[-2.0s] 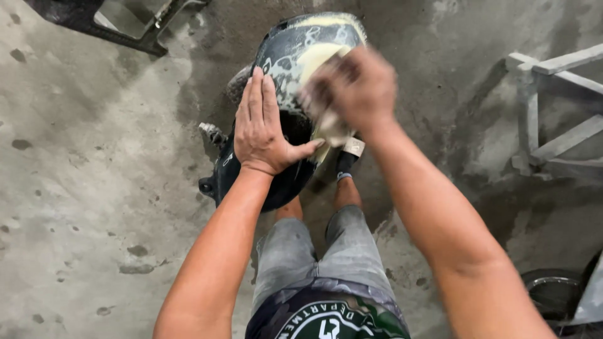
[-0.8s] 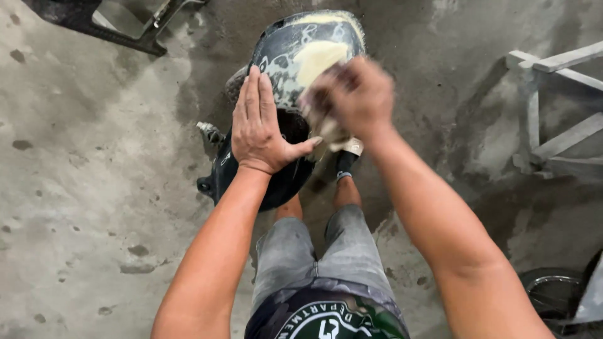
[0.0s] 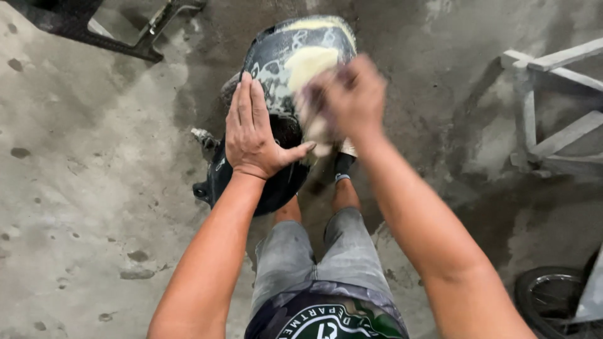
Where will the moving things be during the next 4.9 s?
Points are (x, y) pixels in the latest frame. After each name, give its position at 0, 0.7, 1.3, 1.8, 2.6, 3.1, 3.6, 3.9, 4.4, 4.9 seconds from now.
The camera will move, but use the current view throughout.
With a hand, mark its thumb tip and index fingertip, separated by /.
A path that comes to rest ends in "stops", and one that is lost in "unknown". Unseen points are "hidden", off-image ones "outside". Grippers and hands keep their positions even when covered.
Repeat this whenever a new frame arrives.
black motorcycle fuel tank with yellow filler patches: (281, 113) (286, 111) (284, 110) (283, 112) (285, 115) (295, 113) (294, 114) (278, 122) (294, 124) (304, 117)
folded reddish sandpaper: (318, 109) (313, 127) (318, 112) (328, 106) (338, 141) (331, 157) (260, 50) (240, 49) (312, 103) (328, 109)
left hand: (316, 138)/(254, 78) (316, 141)/(255, 80) (316, 139)/(254, 77) (317, 140)/(255, 78) (315, 149)/(256, 78) (318, 218)/(324, 143) (250, 67)/(264, 36) (233, 60)/(243, 37) (286, 92)/(313, 79) (299, 100)/(330, 90)
right hand: (320, 75)/(340, 82) (302, 102)/(325, 94) (322, 79)/(334, 82) (326, 75)/(348, 80) (344, 116)/(352, 123) (339, 119)/(330, 120) (302, 101)/(355, 57) (228, 139)/(249, 104) (239, 115)/(299, 108) (245, 112)/(301, 122)

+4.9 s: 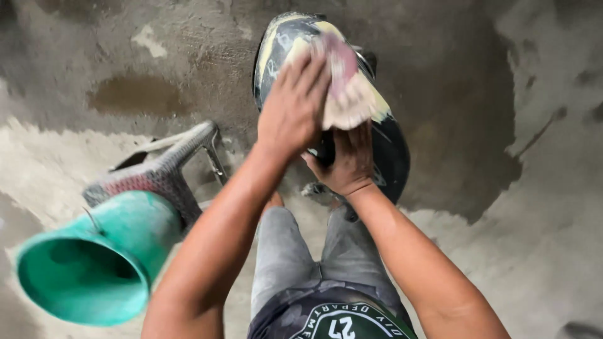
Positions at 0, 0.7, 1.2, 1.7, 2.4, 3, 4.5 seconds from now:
folded reddish sandpaper: (339, 80) (339, 74) (339, 97) (328, 124) (265, 8) (331, 69) (332, 85)
left hand: (317, 104)/(323, 69) (315, 106)/(327, 70) (310, 117)/(320, 80) (299, 137)/(310, 102) (274, 26)/(282, 5) (304, 101)/(315, 66) (304, 112)/(320, 77)
right hand: (304, 155)/(337, 111) (299, 159)/(325, 119) (299, 158)/(328, 117) (300, 161)/(316, 119) (297, 155)/(327, 125) (299, 160)/(337, 123) (299, 159)/(334, 121)

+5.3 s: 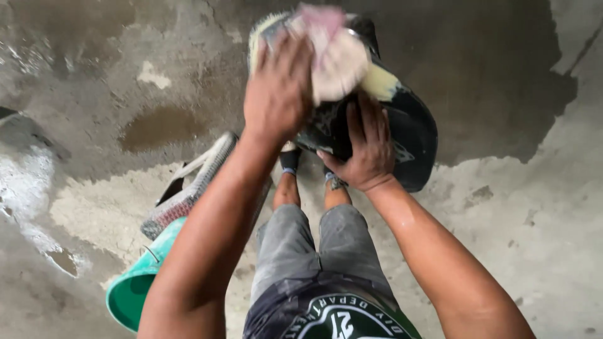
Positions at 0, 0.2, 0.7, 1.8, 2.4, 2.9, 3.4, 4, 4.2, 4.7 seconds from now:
folded reddish sandpaper: (329, 53) (355, 121) (344, 109) (344, 111) (329, 25) (349, 92) (343, 104) (262, 33) (221, 102) (212, 74)
left hand: (314, 100)/(318, 57) (326, 134)/(336, 99) (308, 125)/(319, 87) (320, 134)/(326, 98) (314, 78)/(311, 36) (324, 124)/(324, 85) (319, 131)/(323, 93) (279, 78)/(263, 49) (238, 115)/(235, 100) (225, 103)/(224, 83)
right hand: (322, 153)/(349, 105) (322, 151)/(339, 105) (321, 145)/(341, 98) (325, 147)/(338, 101) (319, 147)/(348, 101) (320, 148)/(344, 105) (321, 150)/(336, 102) (318, 147)/(350, 98) (286, 111)/(325, 43) (268, 104)/(269, 36)

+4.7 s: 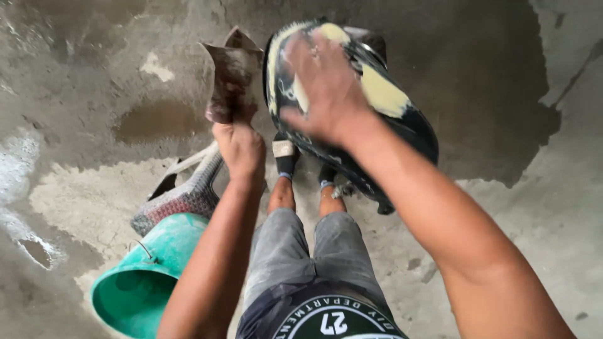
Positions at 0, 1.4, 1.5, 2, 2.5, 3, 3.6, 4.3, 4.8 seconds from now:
folded reddish sandpaper: (233, 77) (339, 129) (349, 89) (350, 80) (339, 107) (346, 119) (343, 136) (358, 155) (343, 144)
left hand: (242, 107)/(243, 87) (318, 150)/(325, 121) (324, 118)/(330, 82) (325, 110)/(331, 72) (338, 144)/(329, 103) (318, 128)/(332, 102) (318, 128)/(314, 96) (331, 162)/(348, 136) (333, 162)/(333, 134)
right hand: (285, 111)/(293, 47) (341, 121)/(371, 80) (329, 131)/(366, 83) (322, 139)/(363, 79) (347, 167)/(376, 111) (373, 130)/(372, 126) (380, 140)/(380, 125) (372, 129)/(349, 127) (356, 139)/(345, 128)

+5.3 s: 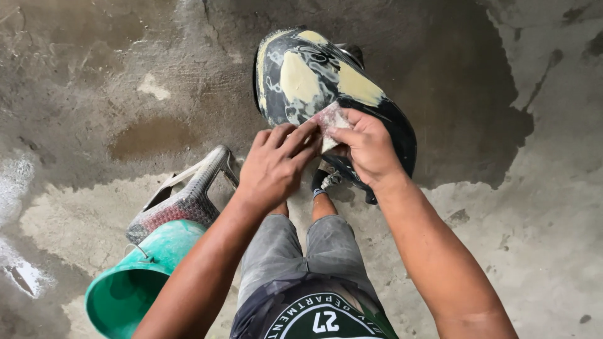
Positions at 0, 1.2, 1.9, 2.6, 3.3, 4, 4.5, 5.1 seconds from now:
folded reddish sandpaper: (328, 127) (309, 104) (312, 107) (306, 86) (305, 64) (307, 48) (325, 99) (320, 68)
left hand: (303, 160)/(320, 135) (297, 135)/(306, 108) (302, 141)/(307, 111) (294, 120)/(301, 87) (296, 105)/(299, 68) (302, 83)/(304, 52) (317, 133)/(324, 100) (302, 99)/(309, 62)
right hand: (333, 128)/(322, 120) (301, 127)/(338, 65) (303, 127)/(338, 68) (302, 126)/(339, 65) (299, 133)/(340, 70) (299, 130)/(351, 62) (311, 114)/(353, 65) (303, 123)/(354, 64)

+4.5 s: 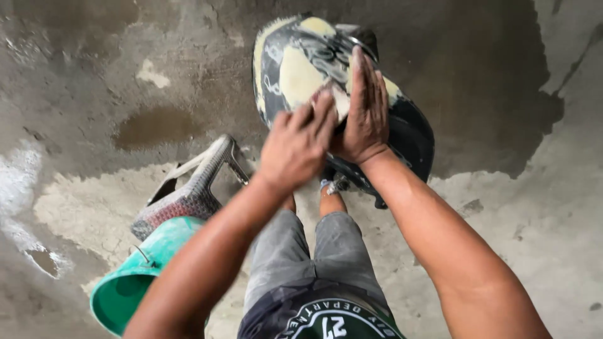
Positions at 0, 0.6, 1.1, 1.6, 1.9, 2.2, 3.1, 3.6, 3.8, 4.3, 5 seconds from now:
folded reddish sandpaper: (333, 100) (327, 63) (332, 88) (317, 39) (329, 62) (335, 91) (317, 34) (328, 90) (317, 45) (316, 53) (325, 88)
left hand: (322, 137)/(331, 101) (306, 98)/(314, 56) (319, 120)/(328, 85) (312, 74)/(316, 41) (311, 92)/(319, 52) (322, 123)/(333, 88) (316, 71)/(313, 36) (316, 131)/(322, 93) (307, 77)/(311, 44) (307, 89)/(310, 53) (307, 116)/(318, 79)
right hand: (316, 114)/(365, 60) (308, 124)/(366, 60) (313, 118)/(366, 59) (305, 131)/(363, 63) (309, 126)/(367, 60) (313, 122)/(369, 62) (303, 129)/(370, 58) (308, 125)/(369, 61) (301, 132)/(369, 57) (302, 131)/(366, 58) (306, 120)/(363, 57)

